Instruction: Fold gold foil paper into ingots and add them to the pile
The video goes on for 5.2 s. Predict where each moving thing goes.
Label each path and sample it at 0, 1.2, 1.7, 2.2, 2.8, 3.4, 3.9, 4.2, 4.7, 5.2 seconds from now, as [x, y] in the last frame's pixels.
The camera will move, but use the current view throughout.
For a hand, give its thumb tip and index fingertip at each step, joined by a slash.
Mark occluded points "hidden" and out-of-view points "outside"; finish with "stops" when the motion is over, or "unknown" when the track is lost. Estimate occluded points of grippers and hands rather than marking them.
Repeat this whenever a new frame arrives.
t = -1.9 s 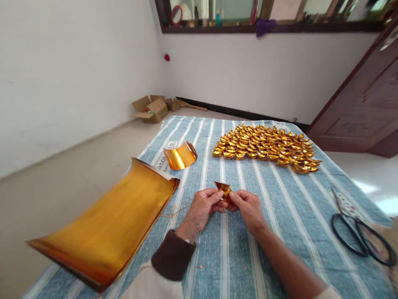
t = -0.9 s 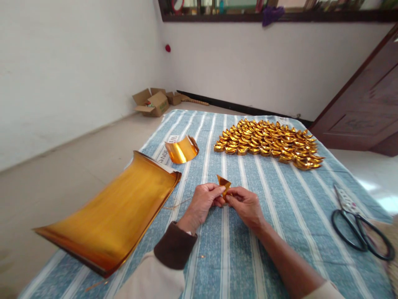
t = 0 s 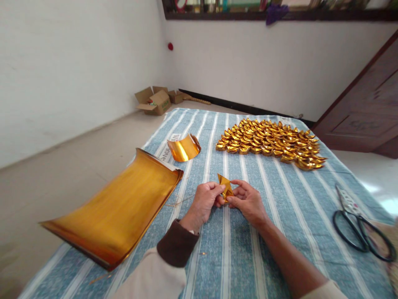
small folded gold foil piece: [226, 187] [226, 187] [226, 187] [224, 186] [224, 186] [229, 188] [231, 194] [230, 197] stops
left hand: [227, 186]/[224, 193] [226, 183]/[223, 190] [225, 184]/[223, 189] [224, 184]/[223, 187] [223, 184]/[221, 187] [230, 189]/[231, 188] [234, 196]/[239, 190] [233, 197]/[238, 193] [228, 203]/[236, 191] [219, 205]/[233, 192]
right hand: [227, 198]/[230, 184] [224, 199]/[229, 182] [223, 199]/[229, 183] [227, 192]/[231, 183] [227, 194]/[230, 184] [232, 192]/[231, 188] [237, 196]/[231, 191] [235, 202]/[229, 194] [233, 204]/[228, 204] [229, 204]/[225, 201]

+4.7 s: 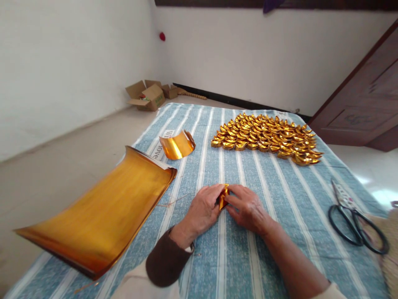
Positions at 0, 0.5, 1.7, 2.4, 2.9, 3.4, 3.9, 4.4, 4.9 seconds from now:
small folded gold foil piece: [223, 197] [223, 194] [224, 190] stops
left hand: [223, 202]/[232, 189] [214, 204]/[228, 190] [218, 200]/[224, 188] [218, 188]/[224, 184] [223, 184]/[223, 187] stops
right hand: [229, 202]/[223, 202] [225, 203]/[220, 199] [224, 194]/[223, 198] [224, 193]/[225, 198] [225, 193]/[222, 197] [227, 189]/[227, 199] [227, 189]/[229, 199] [227, 190]/[229, 199] [225, 192]/[224, 199]

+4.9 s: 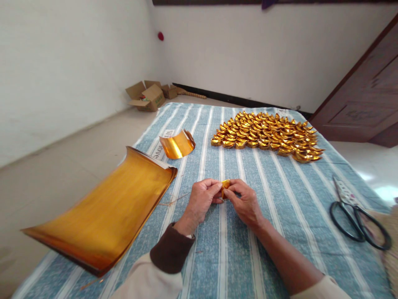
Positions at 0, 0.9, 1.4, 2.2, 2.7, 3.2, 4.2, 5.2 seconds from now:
right hand: [225, 190]/[224, 197] [226, 189]/[226, 196] [226, 189]/[226, 196] [225, 190]/[225, 183] [226, 190]/[225, 183] [225, 190]/[225, 184] [224, 193]/[221, 181] [227, 193]/[224, 188]

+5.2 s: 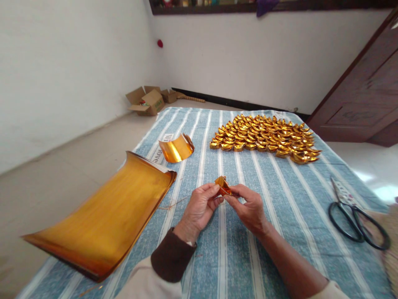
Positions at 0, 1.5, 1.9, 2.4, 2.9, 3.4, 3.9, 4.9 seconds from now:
left hand: [220, 186]/[221, 187] [222, 186]/[223, 185] [221, 185]/[222, 185] [221, 186]/[221, 185] [221, 186]/[223, 183] [221, 187]/[226, 185] [222, 188]/[228, 185] [224, 187]/[225, 186]

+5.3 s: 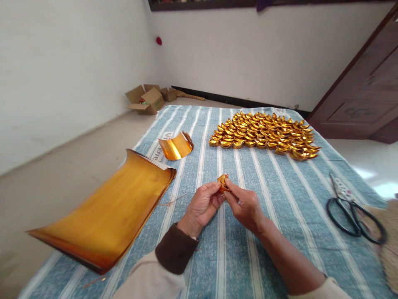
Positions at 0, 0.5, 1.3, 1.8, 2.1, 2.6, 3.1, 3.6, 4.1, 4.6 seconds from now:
small folded gold foil piece: [224, 183] [224, 183] [224, 182] [223, 181] [223, 182] [225, 193] stops
left hand: [222, 184]/[224, 183] [223, 184]/[225, 183] [224, 184]/[226, 183] [217, 179]/[223, 178] [218, 180]/[221, 181] [223, 191]/[224, 189] [223, 192]/[225, 193] [223, 192]/[225, 193] [224, 192]/[226, 192] [223, 192]/[226, 197]
right hand: [226, 193]/[221, 180] [227, 192]/[222, 186] [231, 189]/[226, 186] [233, 188]/[226, 188] [236, 189]/[228, 193] [234, 195]/[230, 201] [230, 191]/[227, 195] [232, 191]/[229, 199] stops

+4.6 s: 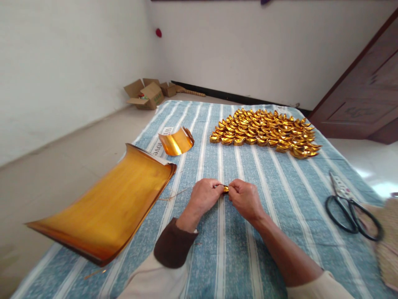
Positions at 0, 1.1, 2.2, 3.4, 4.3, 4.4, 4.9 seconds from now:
small folded gold foil piece: [225, 189] [226, 189] [230, 186] [224, 181] stops
left hand: [223, 188]/[226, 193] [225, 187]/[228, 189] [227, 187]/[230, 186] [223, 181]/[227, 178] stops
right hand: [231, 187]/[229, 195] [231, 186]/[228, 193] [233, 181]/[231, 179] [232, 189]/[224, 185] [230, 189]/[223, 186] stops

